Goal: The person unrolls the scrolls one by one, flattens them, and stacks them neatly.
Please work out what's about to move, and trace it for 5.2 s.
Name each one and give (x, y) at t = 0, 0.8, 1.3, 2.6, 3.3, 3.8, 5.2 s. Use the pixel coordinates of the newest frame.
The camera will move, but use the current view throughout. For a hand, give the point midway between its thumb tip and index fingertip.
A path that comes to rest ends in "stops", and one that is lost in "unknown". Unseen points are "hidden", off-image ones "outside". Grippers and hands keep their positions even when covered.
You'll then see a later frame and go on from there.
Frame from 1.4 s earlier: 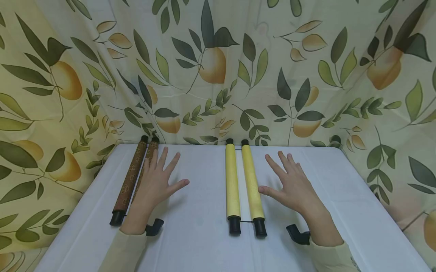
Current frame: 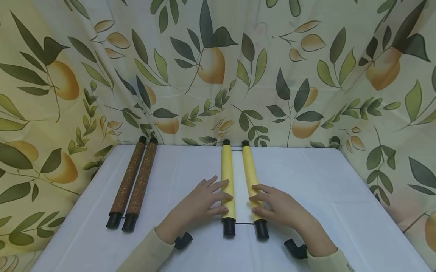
left hand: (237, 205) (237, 202) (232, 201) (228, 198) (225, 195) (223, 193) (216, 191)
right hand: (258, 205) (264, 205) (266, 205) (270, 202) (273, 201) (275, 200) (285, 200)

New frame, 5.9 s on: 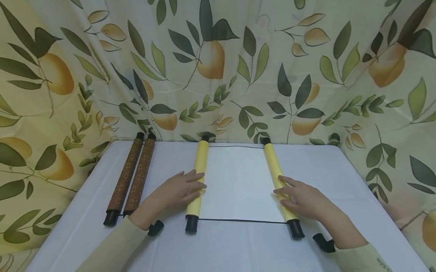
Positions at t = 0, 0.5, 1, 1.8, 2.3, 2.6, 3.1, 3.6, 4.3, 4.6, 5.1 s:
left hand: (210, 191) (206, 193) (204, 192) (202, 192) (199, 193) (198, 192) (196, 192) (194, 191) (190, 191) (189, 190) (185, 191)
right hand: (285, 198) (290, 199) (291, 201) (295, 200) (297, 201) (298, 201) (299, 202) stops

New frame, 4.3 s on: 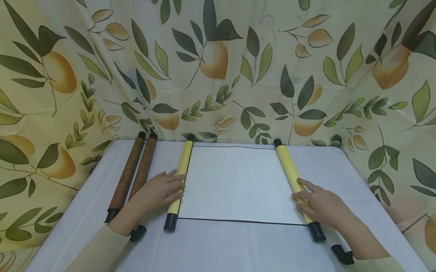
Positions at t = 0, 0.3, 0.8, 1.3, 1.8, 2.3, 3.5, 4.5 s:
left hand: (191, 191) (191, 190) (187, 191) (184, 191) (180, 192) (180, 193) (167, 188) (135, 178)
right hand: (301, 201) (302, 201) (304, 202) (306, 201) (307, 202) (313, 200) (313, 199) (168, 187)

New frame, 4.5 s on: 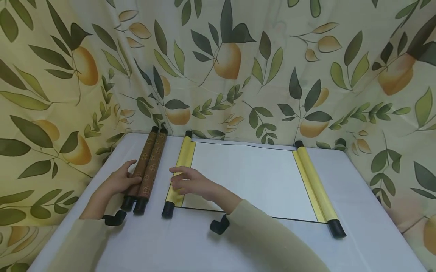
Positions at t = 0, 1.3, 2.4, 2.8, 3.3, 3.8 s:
brown patterned scroll with black end caps: (147, 168) (154, 165) (221, 171) (226, 175) (227, 177) (230, 176)
left hand: (147, 169) (154, 170) (226, 168) (231, 172) stops
right hand: (180, 177) (162, 167) (234, 175) (237, 179) (242, 176) (243, 175)

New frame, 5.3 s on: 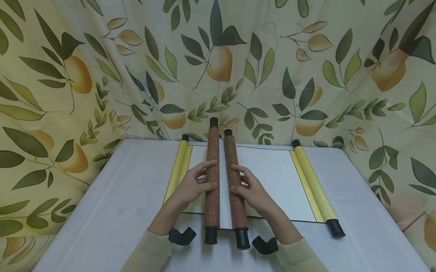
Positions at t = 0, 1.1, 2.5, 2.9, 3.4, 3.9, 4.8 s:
left hand: (225, 173) (223, 171) (222, 169) (221, 169) (219, 167) stops

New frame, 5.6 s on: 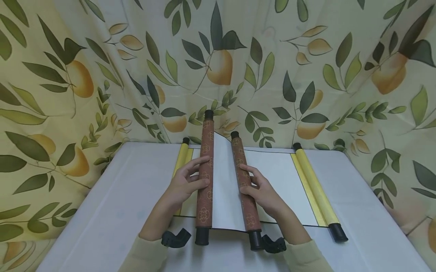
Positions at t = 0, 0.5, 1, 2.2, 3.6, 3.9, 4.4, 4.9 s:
left hand: (216, 169) (216, 168) (215, 168) (210, 166) (208, 164) stops

